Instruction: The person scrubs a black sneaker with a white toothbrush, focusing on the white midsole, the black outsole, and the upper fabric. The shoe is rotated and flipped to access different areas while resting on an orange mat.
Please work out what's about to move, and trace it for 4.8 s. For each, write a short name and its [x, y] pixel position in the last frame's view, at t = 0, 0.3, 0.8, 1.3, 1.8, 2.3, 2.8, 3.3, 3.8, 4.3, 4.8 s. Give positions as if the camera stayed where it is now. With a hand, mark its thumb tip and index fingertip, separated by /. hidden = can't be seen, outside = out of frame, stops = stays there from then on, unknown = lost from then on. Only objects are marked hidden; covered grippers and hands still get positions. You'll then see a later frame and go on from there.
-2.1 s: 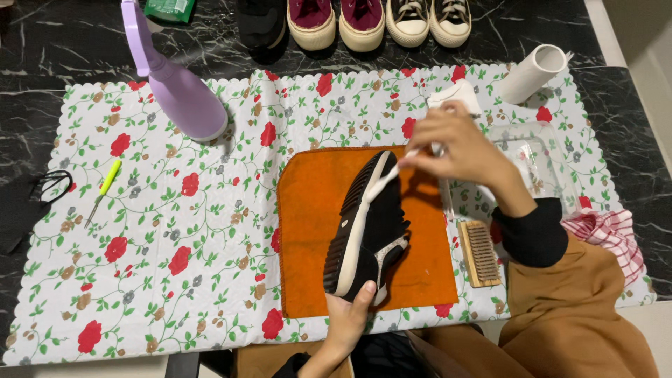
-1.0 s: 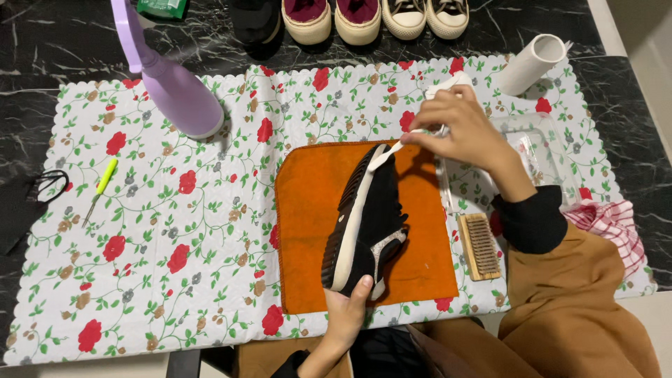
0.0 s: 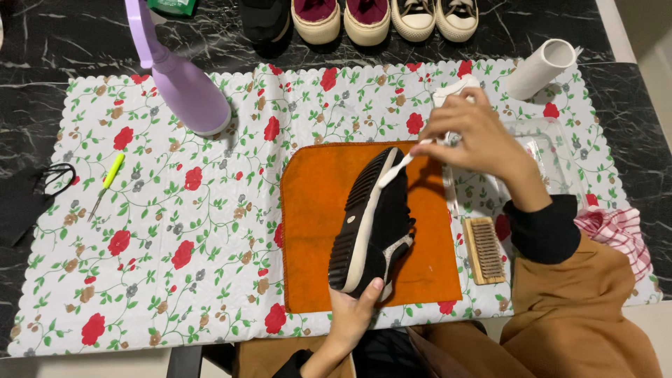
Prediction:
black sneaker with white midsole: [371, 224] [370, 223] [373, 222] [377, 221] [356, 235] [353, 238] [353, 239] [352, 239] [351, 238] [349, 237] [356, 241]
white toothbrush: [410, 158] [400, 166] [439, 131] [552, 151] [535, 135] [398, 162] [403, 163] [416, 147] [413, 153] [417, 150] [414, 160]
left hand: [379, 277]/[366, 250] [375, 277]/[360, 250] [380, 277]/[369, 254] [383, 272]/[372, 253] [342, 279]/[338, 255] [337, 281]/[330, 255] [333, 284]/[321, 260] [330, 284]/[321, 261] [328, 283]/[321, 259] [325, 282]/[322, 258] [346, 286]/[337, 261]
right hand: [414, 155]/[419, 148] [403, 163]/[406, 157] [450, 130]/[457, 123] [567, 153]/[576, 159] [552, 140]/[558, 149] [403, 158]/[405, 158] [406, 159]/[409, 158] [419, 144]/[422, 149] [418, 150]/[414, 154] [421, 147]/[424, 158] [420, 156]/[423, 160]

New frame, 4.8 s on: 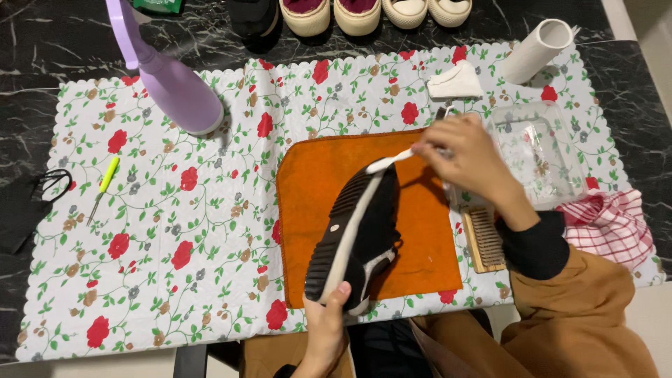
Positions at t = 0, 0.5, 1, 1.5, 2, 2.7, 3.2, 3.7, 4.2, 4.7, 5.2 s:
black sneaker with white midsole: [353, 237] [345, 212] [352, 216] [363, 219] [371, 219] stops
white toothbrush: [407, 153] [551, 139] [532, 131] [399, 285] [434, 295] [429, 301] [435, 297] [416, 299] [413, 294] [418, 295] [434, 291]
left hand: [344, 283]/[335, 258] [363, 262]/[333, 238] [382, 270]/[330, 229] [400, 289]/[339, 236] [393, 284]/[344, 239] [389, 284]/[347, 239] [392, 285]/[346, 239] [400, 284]/[344, 239] [405, 287]/[345, 238] stops
right hand: [413, 150]/[416, 154] [566, 137]/[564, 158] [547, 131]/[544, 151] [413, 287]/[417, 283] [442, 298]/[446, 292] [438, 305]/[442, 298] [444, 302]/[447, 294] [425, 303]/[426, 296] [423, 293]/[424, 291] [432, 299]/[431, 294] [447, 295]/[447, 288]

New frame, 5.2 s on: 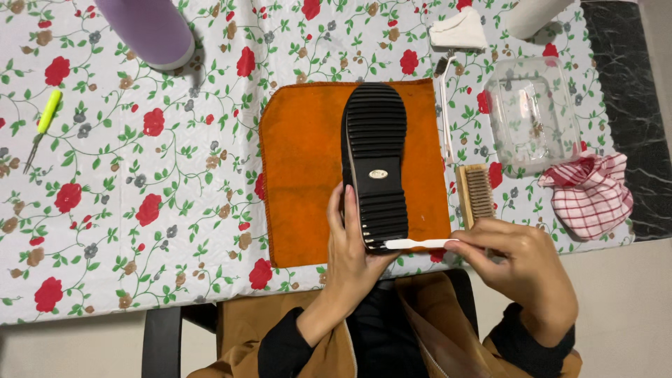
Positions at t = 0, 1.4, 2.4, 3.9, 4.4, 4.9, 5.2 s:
white toothbrush: [436, 244] [418, 240] [451, 225] [430, 226] [416, 228] [431, 222] [407, 226]
right hand: [449, 247]/[449, 241] [428, 244]/[431, 239] [467, 233]/[469, 223] [444, 230]/[442, 223] [431, 235]/[428, 226] [445, 226]/[441, 224] [426, 230]/[420, 229]

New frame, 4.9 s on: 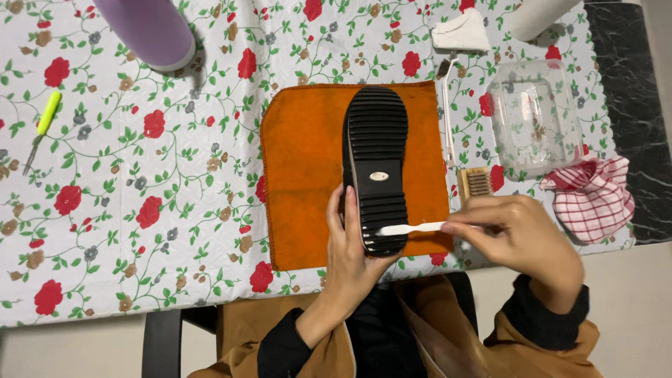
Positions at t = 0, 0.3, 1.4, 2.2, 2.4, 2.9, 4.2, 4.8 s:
white toothbrush: [432, 227] [407, 231] [441, 225] [433, 226] [426, 227] [416, 221] [421, 218] [433, 221]
right hand: [445, 231]/[441, 229] [426, 235]/[420, 234] [453, 230]/[448, 222] [447, 234]/[444, 229] [441, 234]/[444, 227] [430, 227]/[426, 227] [434, 224]/[428, 220] [448, 229]/[441, 222]

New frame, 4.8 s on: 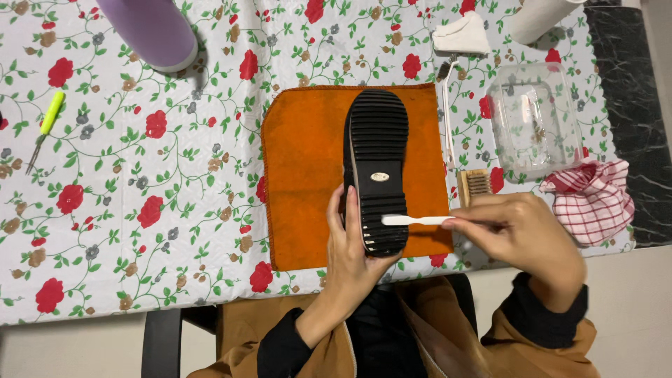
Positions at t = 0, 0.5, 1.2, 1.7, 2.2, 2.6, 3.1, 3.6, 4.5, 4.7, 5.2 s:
white toothbrush: [434, 220] [412, 216] [430, 212] [456, 211] [433, 212] [410, 212] [431, 206] [410, 206] [413, 205] [427, 203] [446, 208]
right hand: [449, 229]/[441, 222] [428, 221]/[422, 221] [447, 219]/[441, 216] [473, 218]/[467, 211] [451, 220]/[449, 216] [422, 219]/[418, 216] [443, 211]/[437, 209] [424, 209]/[421, 207] [428, 211]/[425, 208] [445, 210]/[438, 208] [463, 216]/[456, 211]

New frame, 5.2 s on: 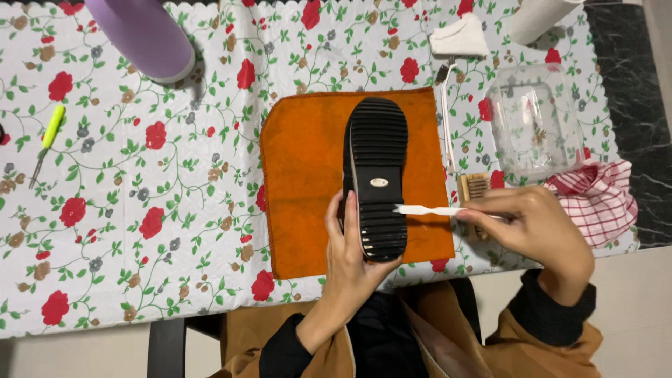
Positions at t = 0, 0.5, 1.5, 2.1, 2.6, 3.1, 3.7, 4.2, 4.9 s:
white toothbrush: [446, 211] [452, 204] [418, 201] [423, 189] [407, 189] [436, 167] [428, 169] [416, 167] [416, 166]
right hand: [463, 220]/[456, 214] [466, 208]/[457, 205] [433, 206]/[425, 203] [438, 195]/[430, 189] [421, 197]/[415, 192] [450, 175]/[445, 171] [443, 174]/[437, 172] [431, 171]/[428, 170] [433, 173]/[428, 168]

